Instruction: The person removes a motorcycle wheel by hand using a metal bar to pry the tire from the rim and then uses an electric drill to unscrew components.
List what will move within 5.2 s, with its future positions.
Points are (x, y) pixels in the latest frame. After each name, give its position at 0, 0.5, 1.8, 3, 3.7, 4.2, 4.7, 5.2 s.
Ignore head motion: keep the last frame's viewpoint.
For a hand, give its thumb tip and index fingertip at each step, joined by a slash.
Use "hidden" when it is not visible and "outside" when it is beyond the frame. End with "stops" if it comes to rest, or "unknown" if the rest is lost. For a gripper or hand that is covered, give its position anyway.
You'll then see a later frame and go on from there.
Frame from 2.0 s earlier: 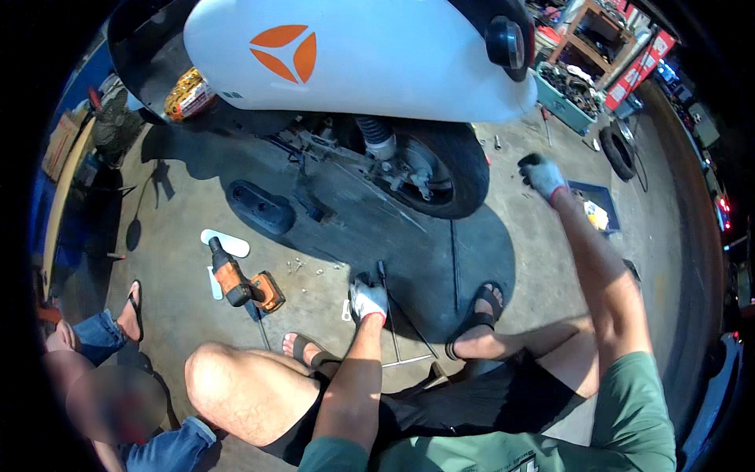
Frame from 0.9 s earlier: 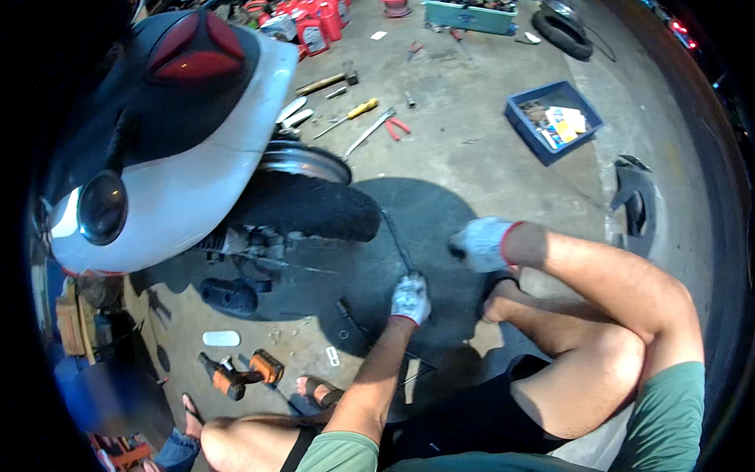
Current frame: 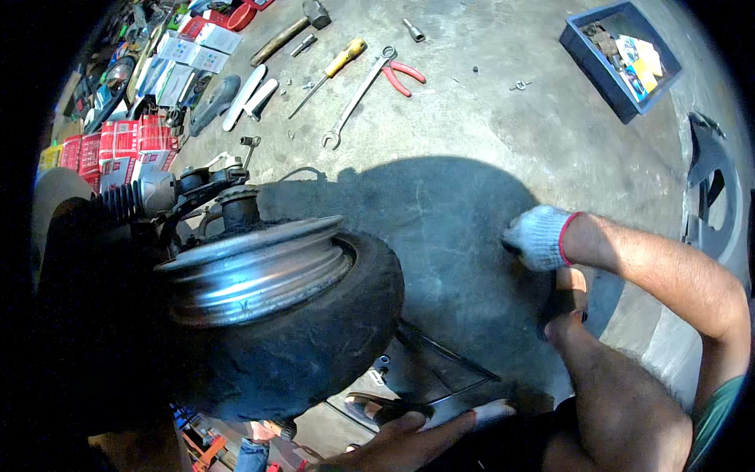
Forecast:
black rubber tire: (301, 354) (301, 354) (295, 341) (304, 342) (316, 336) (338, 333) (338, 290) (290, 249)
silver wheel rim with hub motor: (257, 271) (257, 271) (234, 275) (229, 277) (212, 285) (231, 271) (258, 220) (251, 191)
left hand: (516, 415)/(520, 411) (507, 340)/(513, 331) (346, 298)/(361, 270) (341, 266)/(350, 239) (339, 270)/(347, 244) (375, 256)/(386, 231) (408, 239)/(421, 216) (306, 311)/(269, 272)
right hand: (521, 247)/(511, 240) (395, 210)/(395, 199) (263, 245)/(248, 222) (236, 266)/(238, 229) (215, 266)/(221, 235) (223, 249)/(239, 222) (248, 186)/(263, 177) (271, 144)/(280, 134)

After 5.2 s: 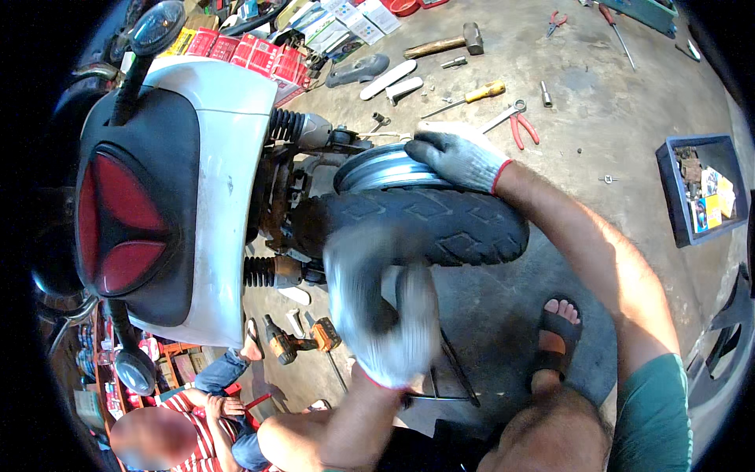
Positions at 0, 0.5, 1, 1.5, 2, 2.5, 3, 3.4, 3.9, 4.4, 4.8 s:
black rubber tire: (431, 228) (444, 231) (405, 198) (400, 194) (407, 198) (408, 193) (402, 195) (404, 189) stops
silver wheel rim with hub motor: (389, 171) (405, 164) (397, 145) (396, 143) (405, 145) (403, 140) (396, 142) (403, 136) stops
round grey drum brake plate: hidden hidden (396, 241) (396, 241) (396, 241) (396, 241) (396, 241) (396, 241) (396, 241) (401, 232) (405, 225)
left hand: (423, 260)/(412, 233) (420, 201)/(408, 189) (398, 279)/(402, 271) (408, 227)/(418, 237) (413, 232)/(424, 245) (423, 233)/(411, 244) (419, 237)/(416, 251) (406, 247)/(420, 256) (415, 257)/(426, 265) (415, 246)/(423, 251) (412, 244)/(424, 256)
right hand: (420, 149)/(425, 143) (453, 185)/(431, 137) (443, 159)/(429, 121) (447, 154)/(434, 124) (458, 158)/(442, 128) (444, 153)/(436, 125) (438, 151)/(433, 129) (524, 172)/(518, 164) (445, 238)/(430, 246) (444, 238)/(443, 233) (533, 240)/(529, 237)

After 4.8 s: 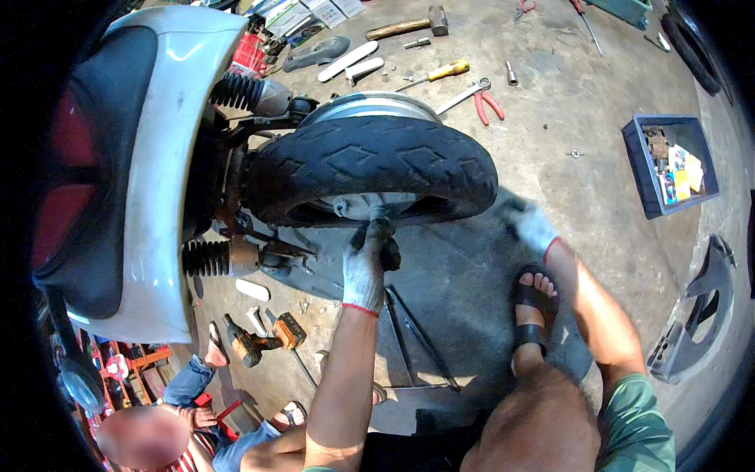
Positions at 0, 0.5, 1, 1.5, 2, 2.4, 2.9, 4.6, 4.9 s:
long metal pry bar: (425, 337) (425, 337) (423, 332) (424, 329) (446, 315) (494, 297) (470, 252) (473, 266) (470, 265)
left hand: (376, 220)/(390, 232) (376, 304)/(384, 304) (441, 351)/(424, 353) (448, 363)/(430, 357) (448, 360)/(436, 350) (387, 309)/(389, 298) (372, 228)/(375, 217) (381, 234)/(375, 220) (394, 236)/(379, 220)
right hand: (501, 215)/(496, 213) (505, 170)/(503, 162) (481, 270)/(482, 255) (447, 339)/(433, 337) (451, 339)/(448, 335) (493, 309)/(489, 297) (489, 262)/(471, 237) (467, 264)/(465, 252) (470, 263)/(468, 247)

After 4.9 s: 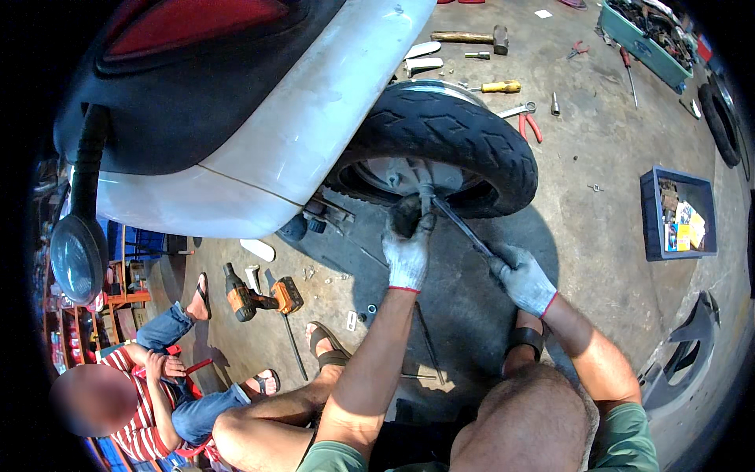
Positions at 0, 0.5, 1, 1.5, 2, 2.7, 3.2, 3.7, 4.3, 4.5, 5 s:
long metal pry bar: (493, 258) (498, 253) (498, 250) (496, 255) (512, 251) (517, 270) (521, 282) (522, 285) (567, 282) (579, 285) (587, 278)
small metal axle nut: hidden hidden hidden (428, 207) (431, 217) (448, 273) (456, 300) stops
small metal axle spacer: hidden hidden hidden hidden hidden hidden hidden (430, 196) (451, 248) (457, 263) (467, 292)
left hand: (430, 217)/(420, 199) (430, 213)/(420, 196) (430, 214)/(420, 196) (429, 216)/(420, 201) (429, 215)/(426, 203) (436, 294)/(431, 287) (410, 201)/(424, 202) (422, 192)/(431, 202) (451, 286)/(433, 284) (448, 275)/(427, 269) (392, 169)/(383, 166)
right hand: (494, 257)/(493, 243) (498, 253)/(492, 239) (497, 253)/(490, 242) (498, 255)/(493, 243) (509, 261)/(505, 250) (515, 276)/(514, 262) (520, 290)/(520, 281) (520, 292)/(523, 282) (567, 287)/(566, 278) (578, 286)/(580, 280) (476, 234)/(471, 231)

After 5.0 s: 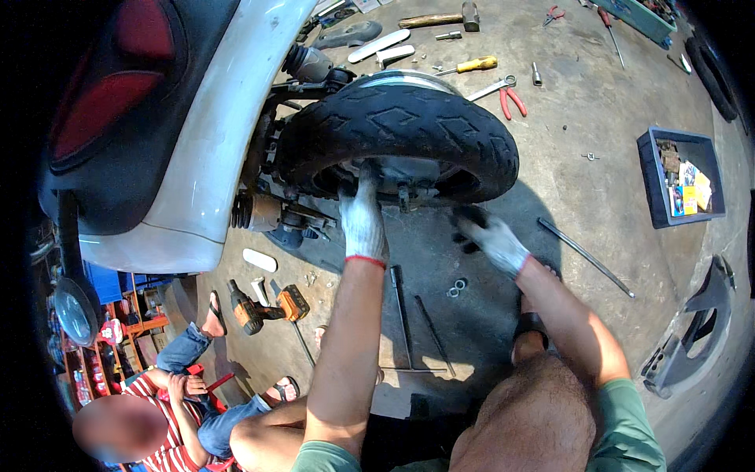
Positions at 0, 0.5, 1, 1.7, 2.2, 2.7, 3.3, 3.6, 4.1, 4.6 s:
black rubber tire: (399, 130) (399, 130) (399, 130) (399, 130) (399, 130) (399, 130) (411, 145) (409, 159) (413, 163) (413, 169)
silver wheel rim with hub motor: (403, 80) (403, 80) (403, 80) (403, 80) (403, 80) (403, 80) (408, 92) (396, 101) (394, 104) (383, 102)
round grey drum brake plate: (396, 175) (391, 183) (397, 201) (427, 307) (424, 319) stops
left hand: (359, 172)/(354, 169) (357, 170)/(372, 174) (356, 201)/(366, 203) (399, 306)/(413, 311) (394, 301)/(394, 302) (371, 144)/(354, 115) (365, 96)/(350, 97) (388, 121)/(365, 115) (390, 130)/(372, 120) (389, 135)/(375, 121)
right hand: (461, 223)/(456, 220) (416, 189)/(420, 193) (419, 223)/(430, 221) (438, 306)/(456, 313) (463, 295)/(469, 291) (539, 207)/(530, 202) (473, 103)/(471, 87) (427, 122)/(410, 75) (424, 128)/(392, 78) (417, 119)/(398, 79)

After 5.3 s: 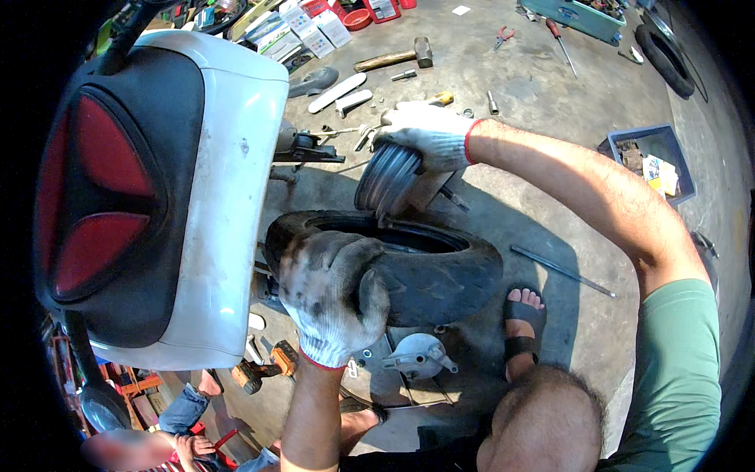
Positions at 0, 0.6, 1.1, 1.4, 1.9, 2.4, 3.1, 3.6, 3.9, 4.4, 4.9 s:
black rubber tire: (395, 271) (396, 281) (440, 253) (471, 294) hidden hidden (735, 154) stops
silver wheel rim with hub motor: (399, 179) (391, 166) (412, 153) (412, 153) (412, 153) (412, 153) (412, 153) (412, 153) (412, 153) hidden hidden
left hand: (380, 273)/(370, 248) (381, 262)/(376, 237) (405, 230)/(389, 194) (403, 325)/(399, 243) (442, 320)/(431, 256) (419, 333)/(415, 306) (341, 420)/(331, 391) outside outside (274, 471)/(277, 463) (260, 459)/(259, 451)
right hand: (417, 160)/(380, 142) (405, 137)/(381, 109) (453, 282)/(448, 198) (506, 301)/(500, 235) (669, 328)/(698, 262) unknown

